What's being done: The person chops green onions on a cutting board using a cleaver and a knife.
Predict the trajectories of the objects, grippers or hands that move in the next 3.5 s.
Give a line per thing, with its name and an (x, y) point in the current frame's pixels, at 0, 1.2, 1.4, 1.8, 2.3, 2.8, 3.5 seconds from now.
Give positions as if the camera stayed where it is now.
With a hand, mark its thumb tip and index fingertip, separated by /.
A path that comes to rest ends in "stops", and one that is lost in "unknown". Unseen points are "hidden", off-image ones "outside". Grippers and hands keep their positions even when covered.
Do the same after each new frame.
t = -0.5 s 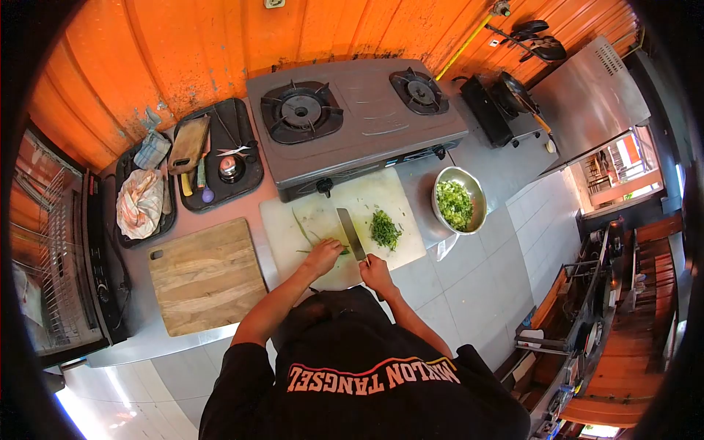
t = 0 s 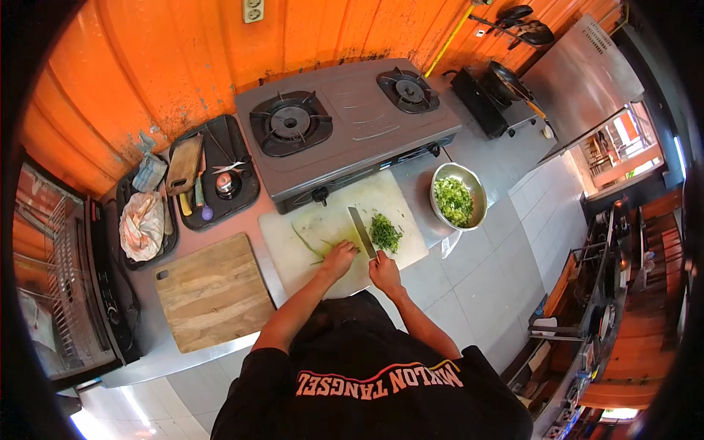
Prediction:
steel cleaver: (362, 233) (346, 236) (349, 238) (354, 242) (354, 242) (354, 242) hidden
right hand: (373, 259)/(376, 258) (365, 274)/(365, 254) (372, 274)/(380, 253) (404, 287)/(414, 270) (447, 306)/(448, 299) (416, 273)/(415, 270) (299, 369)/(293, 364)

